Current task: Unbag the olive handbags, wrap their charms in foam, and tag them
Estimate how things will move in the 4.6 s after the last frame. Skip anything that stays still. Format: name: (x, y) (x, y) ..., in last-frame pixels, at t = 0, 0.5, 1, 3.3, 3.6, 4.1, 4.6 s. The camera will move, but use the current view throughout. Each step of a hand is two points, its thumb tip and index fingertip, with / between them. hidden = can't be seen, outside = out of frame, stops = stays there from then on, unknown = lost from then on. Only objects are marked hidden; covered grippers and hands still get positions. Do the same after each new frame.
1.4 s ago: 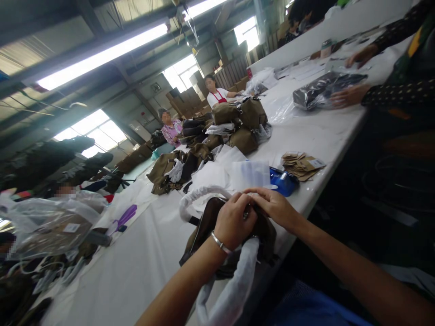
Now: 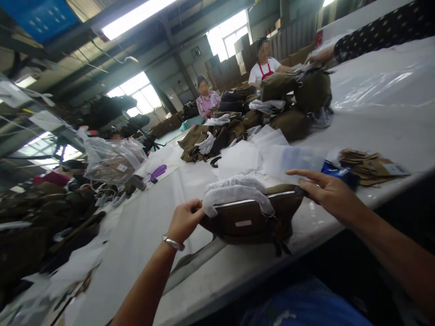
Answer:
olive handbag with white-wrapped handles: (250, 216) (241, 216) (246, 215) (249, 190) (243, 201) (242, 221) (249, 231)
left hand: (209, 208)/(206, 214) (190, 216)/(190, 216) (234, 210)/(233, 203) (227, 183)/(235, 178) (212, 172)/(234, 177) (223, 200)/(236, 190) (230, 190)/(232, 200)
right hand: (296, 182)/(286, 176) (295, 179)/(290, 173) (286, 221)/(284, 211) (259, 180)/(241, 174) (258, 173)/(246, 165) (294, 216)/(290, 219) (270, 199)/(261, 180)

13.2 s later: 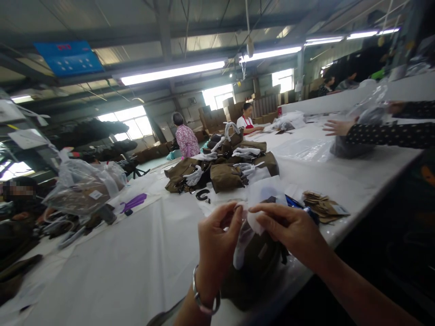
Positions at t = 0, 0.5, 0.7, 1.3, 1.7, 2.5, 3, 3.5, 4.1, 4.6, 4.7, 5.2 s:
olive handbag with white-wrapped handles: (254, 264) (252, 262) (251, 262) (249, 261) (250, 257) (248, 250) (241, 234) (231, 248) (226, 246) (226, 256) stops
white serrated foam strip: (253, 221) (250, 217) (248, 217) (245, 216) (246, 213) (234, 197) (227, 237) stops
thin clear plastic tag loop: hidden hidden hidden hidden hidden hidden hidden (281, 226) (294, 252) (294, 244) (275, 258) (280, 238)
left hand: (243, 210)/(242, 208) (241, 219)/(245, 214) (239, 218)/(241, 212) (239, 221)/(242, 214) (238, 212)/(232, 205) (235, 203)/(229, 196) (219, 223)/(218, 206) (244, 254)/(252, 240) (267, 256)/(264, 243) (271, 263)/(275, 275) (274, 265)/(279, 281) (258, 253)/(253, 247)
right hand: (254, 216)/(248, 216) (252, 210)/(248, 213) (249, 220)/(245, 219) (247, 218)/(246, 218) (257, 225)/(247, 224) (271, 213)/(263, 202) (295, 224)/(288, 220) (281, 228)/(280, 230) (305, 238)/(301, 245) (299, 256)/(292, 243) (291, 269)/(278, 258) (288, 241)/(280, 238)

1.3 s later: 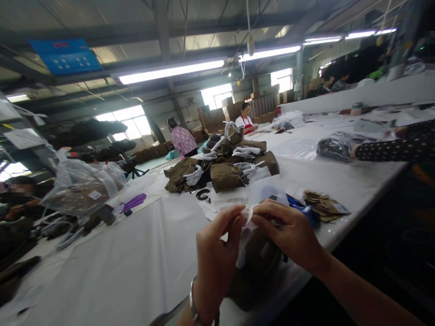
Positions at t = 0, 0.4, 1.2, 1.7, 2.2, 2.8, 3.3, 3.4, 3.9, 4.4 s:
olive handbag with white-wrapped handles: (254, 261) (254, 257) (251, 250) (243, 233) (233, 248) (229, 246) (228, 256) stops
white serrated foam strip: (248, 216) (249, 212) (236, 197) (228, 237) stops
thin clear plastic tag loop: hidden hidden hidden hidden (282, 225) (297, 251) (297, 243) (278, 258) (282, 237) (276, 237)
left hand: (242, 221)/(246, 213) (242, 212)/(236, 204) (237, 202)/(231, 195) (221, 223)/(221, 205) (247, 254)/(254, 240) (269, 255)/(266, 242) (274, 262)/(278, 274) (277, 265)/(282, 280) (260, 252)/(255, 246) (259, 252)/(256, 245)
right hand: (251, 218)/(250, 217) (261, 224)/(250, 223) (273, 212)/(266, 202) (296, 223)/(289, 219) (283, 228)/(281, 229) (308, 237)/(304, 244) (303, 255)/(295, 242) (294, 268)/(281, 257) (290, 240)/(283, 237) (283, 239)/(276, 238)

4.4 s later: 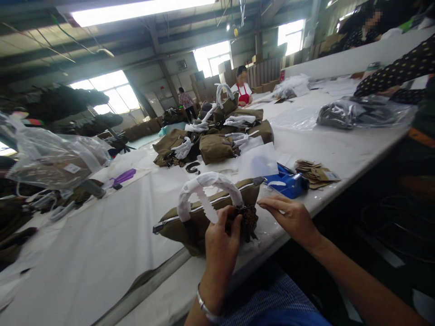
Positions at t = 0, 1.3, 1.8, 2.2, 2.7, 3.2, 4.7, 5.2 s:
thin clear plastic tag loop: (258, 203) (248, 208) (245, 209) (245, 213) stops
left hand: (238, 218)/(236, 211) (241, 219)/(237, 211) (239, 221)/(238, 214) (241, 222)/(238, 213) (242, 223)/(240, 216) (241, 222)/(239, 216) (242, 218)/(245, 215) (242, 217)/(244, 216)
right hand: (265, 205)/(258, 204) (253, 209)/(248, 209) (247, 212)/(245, 213) (249, 215)/(246, 216) (247, 213)/(244, 215) (246, 218)/(243, 213) stops

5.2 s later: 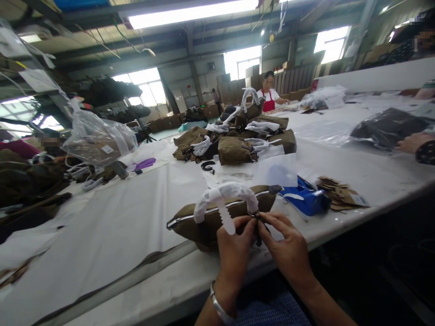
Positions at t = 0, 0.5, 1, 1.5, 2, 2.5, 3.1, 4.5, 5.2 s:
thin clear plastic tag loop: (256, 216) (256, 215) (262, 212) (264, 218) (269, 207) (263, 213) (261, 216) hidden hidden
left hand: (255, 220)/(257, 220) (254, 220)/(254, 220) (234, 212)/(234, 211) (232, 201)/(230, 205) (254, 214)/(260, 213) (260, 218)/(262, 209) (259, 220)/(260, 206) (245, 231)/(243, 218) (247, 228)/(247, 225)
right hand: (260, 223)/(256, 215) (259, 222)/(254, 213) (279, 217)/(272, 214) (290, 221)/(287, 218) (281, 212)/(276, 204) (264, 219)/(263, 213) (266, 221)/(262, 216) (267, 225)/(263, 214) (301, 180)/(299, 176)

